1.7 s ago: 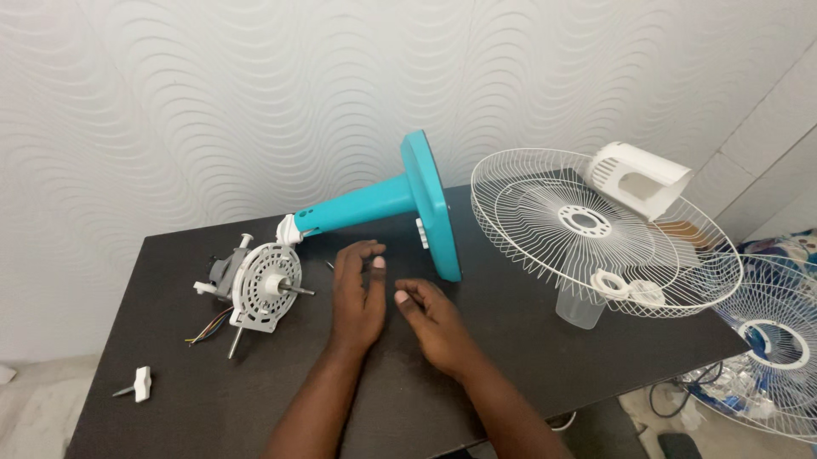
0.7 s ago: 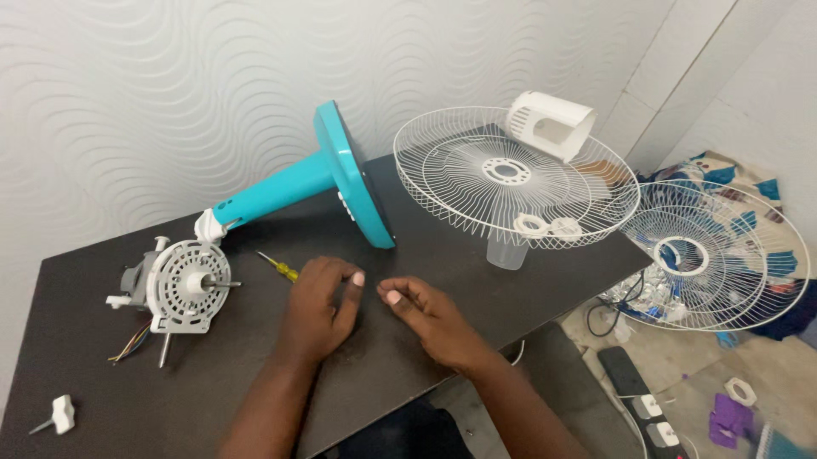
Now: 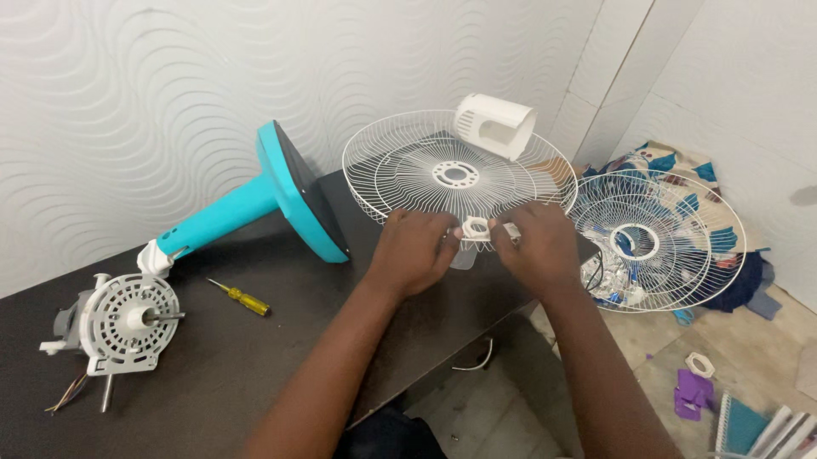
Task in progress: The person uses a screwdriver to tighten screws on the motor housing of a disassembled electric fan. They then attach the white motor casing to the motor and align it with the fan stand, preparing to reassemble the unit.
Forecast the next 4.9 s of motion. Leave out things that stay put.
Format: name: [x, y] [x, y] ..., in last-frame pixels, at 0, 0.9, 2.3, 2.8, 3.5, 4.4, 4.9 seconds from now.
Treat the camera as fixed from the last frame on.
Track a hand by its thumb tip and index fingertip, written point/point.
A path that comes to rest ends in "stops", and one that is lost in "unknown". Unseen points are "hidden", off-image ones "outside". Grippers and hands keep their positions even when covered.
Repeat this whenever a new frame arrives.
white plastic motor casing: [494, 125] [494, 125] [518, 168] [419, 214] [347, 243] [354, 258] [327, 279]
teal fan stand: [269, 195] [269, 195] [269, 195] [269, 195] [269, 195] [295, 181] [270, 180]
white wire fan grille: [456, 173] [458, 184] [458, 191] [468, 192] stops
left hand: [457, 233]/[452, 232] [460, 260]/[438, 273] [459, 274]/[438, 275] [419, 270]/[409, 260] [269, 301]/[288, 271] [272, 200]/[238, 202] [267, 212]/[238, 209]
right hand: [491, 223]/[501, 222] [487, 204]/[504, 161] [490, 221]/[492, 214] [470, 254]/[460, 243] [425, 288]/[421, 288] [438, 301]/[433, 295] [413, 316]/[405, 309]

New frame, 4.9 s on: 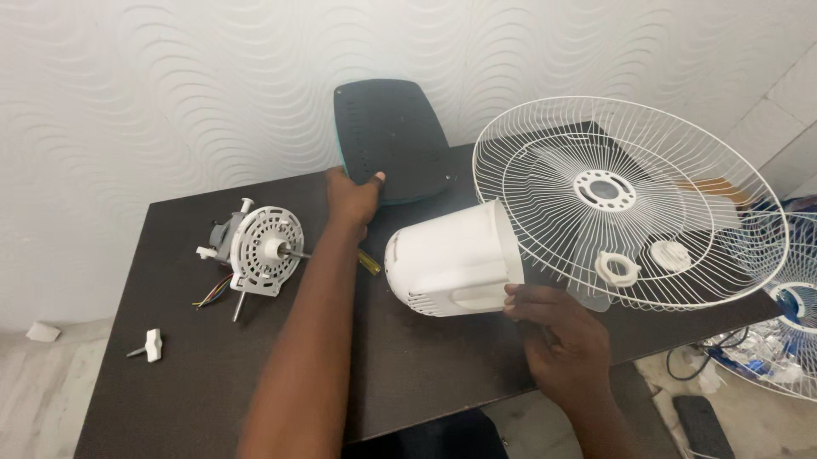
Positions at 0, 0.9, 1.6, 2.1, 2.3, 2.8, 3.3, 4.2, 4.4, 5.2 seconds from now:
white plastic motor casing: [454, 261] [447, 277] [393, 315] [374, 317] [351, 320] [257, 334] [204, 332] [150, 327] [137, 324] [106, 263]
teal fan stand: [388, 143] [362, 159] [365, 168] stops
left hand: [381, 174]/[355, 166] [411, 165]/[361, 117] [406, 153]/[361, 125] [305, 217]/[293, 194] [221, 261]/[213, 247] [181, 326]/[200, 301] [112, 341]/[151, 305] [65, 361]/[67, 336] [46, 364]/[57, 334] [43, 284]/[21, 286]
right hand: [518, 317]/[514, 309] [517, 340]/[500, 323] [451, 359]/[444, 347] [418, 358]/[419, 343] [394, 369]/[394, 349] [310, 378]/[306, 366] [246, 386]/[241, 371] [293, 265]/[300, 273] [297, 249]/[307, 255] [299, 247]/[298, 265]

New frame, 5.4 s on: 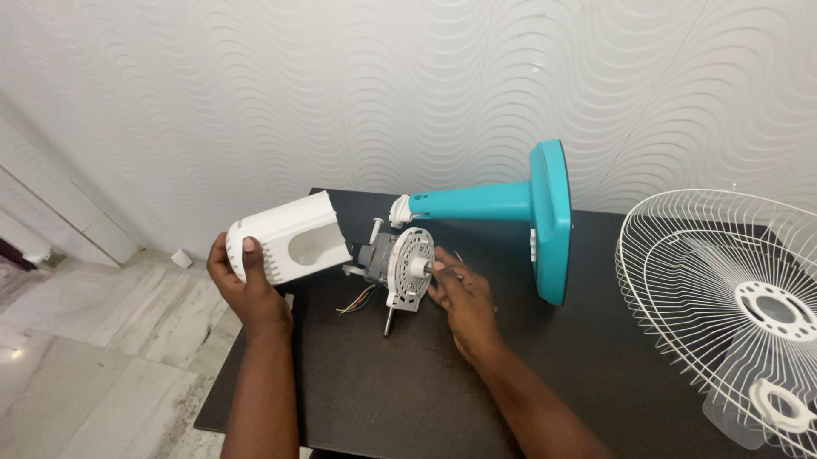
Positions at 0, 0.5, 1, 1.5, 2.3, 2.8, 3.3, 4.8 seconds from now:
white plastic motor casing: [288, 240] [309, 246] [321, 252] [326, 255] [332, 244] [350, 259] [363, 267] [365, 271]
fan motor with white vented plate: [400, 265] [408, 267] [412, 275] [410, 280] [418, 271] [403, 278] [413, 281] [419, 290]
left hand: [251, 241]/[229, 236] [250, 237]/[256, 234] [254, 235]/[277, 230] [289, 232]/[278, 227] [277, 235]/[287, 222] [303, 243]/[309, 224] [319, 243]/[312, 242] [316, 261]/[320, 235]
right hand: [440, 267]/[434, 262] [457, 259]/[445, 253] [472, 257]/[459, 260] [470, 257]/[454, 259] [474, 256]/[478, 272] [457, 264]/[448, 272] [450, 269]/[434, 270] [422, 266]/[427, 262]

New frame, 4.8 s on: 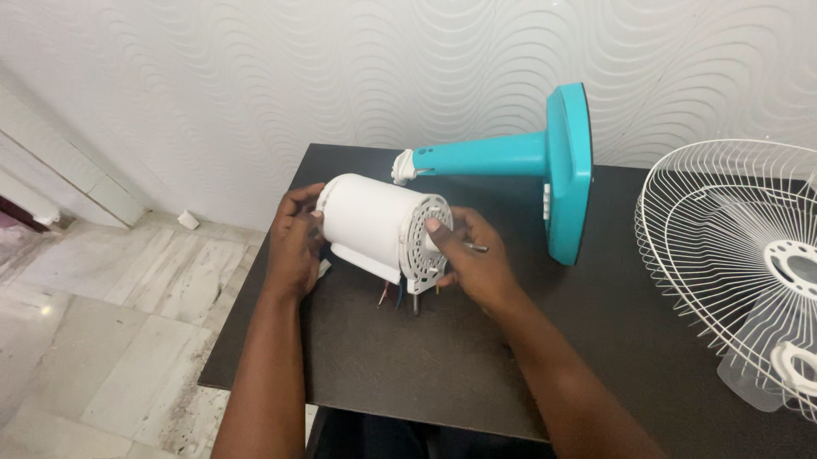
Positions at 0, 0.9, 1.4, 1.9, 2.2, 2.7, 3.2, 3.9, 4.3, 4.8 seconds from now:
fan motor with white vented plate: [426, 242] [408, 253] [413, 247] [410, 251] [411, 248] [414, 240] [418, 238] [415, 240] [410, 244] [405, 244]
left hand: [319, 217]/[322, 189] [323, 197]/[331, 188] [326, 198]/[329, 185] [324, 200]/[327, 186] [322, 200]/[325, 185] [320, 193]/[321, 185] [323, 198]/[321, 185] [322, 196]/[324, 204] [307, 196]/[323, 192] [328, 197]/[323, 181]
right hand: [430, 219]/[435, 216] [402, 254]/[441, 214] [405, 245]/[451, 208] [399, 248]/[439, 223] [404, 239]/[443, 218] [414, 234]/[447, 215] [435, 224]/[449, 217] [429, 228]/[446, 213] [414, 232]/[443, 211] [402, 243]/[441, 201]

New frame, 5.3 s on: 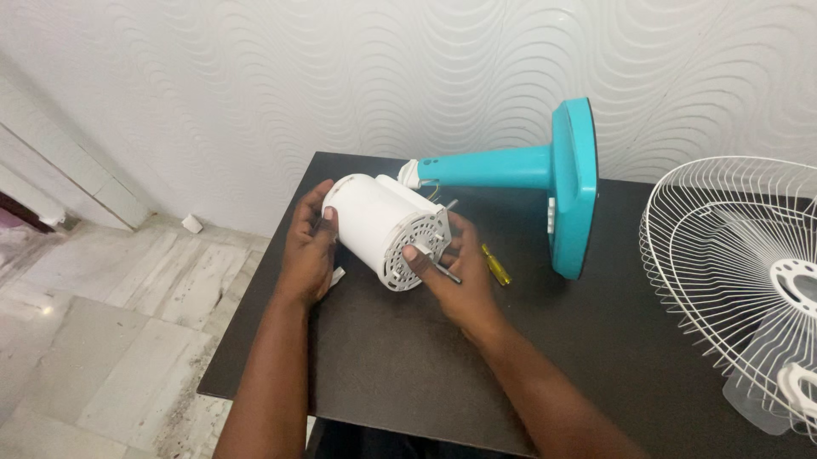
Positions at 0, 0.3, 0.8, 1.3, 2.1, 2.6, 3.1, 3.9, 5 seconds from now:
white plastic motor casing: [375, 222] [384, 212] [388, 210] [384, 206] [382, 210] [381, 210] stops
fan motor with white vented plate: [415, 250] [415, 245] [411, 242] [395, 243] [386, 252] [385, 253] [384, 254] [384, 252] [381, 248]
left hand: [337, 205]/[333, 185] [346, 208]/[340, 188] [380, 257]/[345, 179] [367, 239]/[349, 180] [352, 237]/[360, 183] [354, 240]/[362, 184] [352, 239]/[361, 184] [353, 237]/[362, 183] [349, 233]/[359, 182]
right hand: [408, 253]/[446, 218] [397, 265]/[459, 204] [393, 275]/[454, 199] [407, 272]/[442, 189] [407, 252]/[417, 208] [409, 256]/[415, 218] [406, 247]/[406, 224] [403, 241]/[413, 205] [402, 250]/[408, 212]

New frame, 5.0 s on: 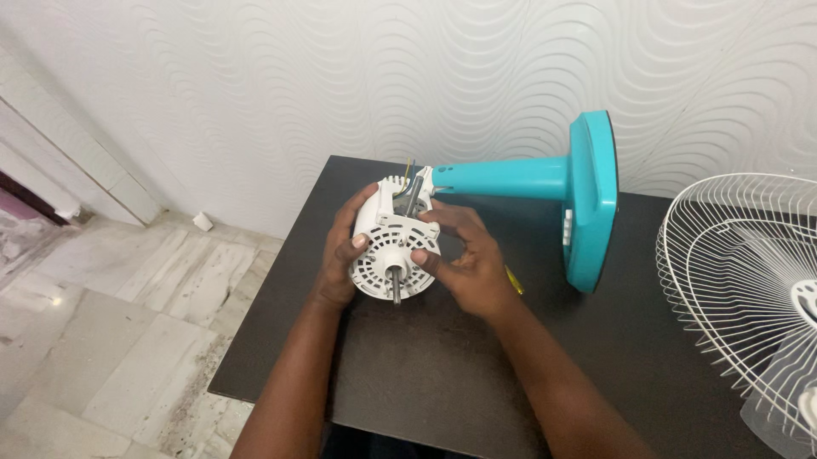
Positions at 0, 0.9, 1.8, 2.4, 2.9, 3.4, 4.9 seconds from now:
fan motor with white vented plate: [393, 254] [395, 253] [396, 256] [393, 251] [390, 244] [393, 244] [410, 246]
right hand: [414, 256]/[421, 219] [423, 239]/[421, 216] [431, 242]/[426, 221] [423, 236]/[419, 208] [400, 279]/[427, 202] [411, 278]/[431, 210] [387, 269]/[438, 214]

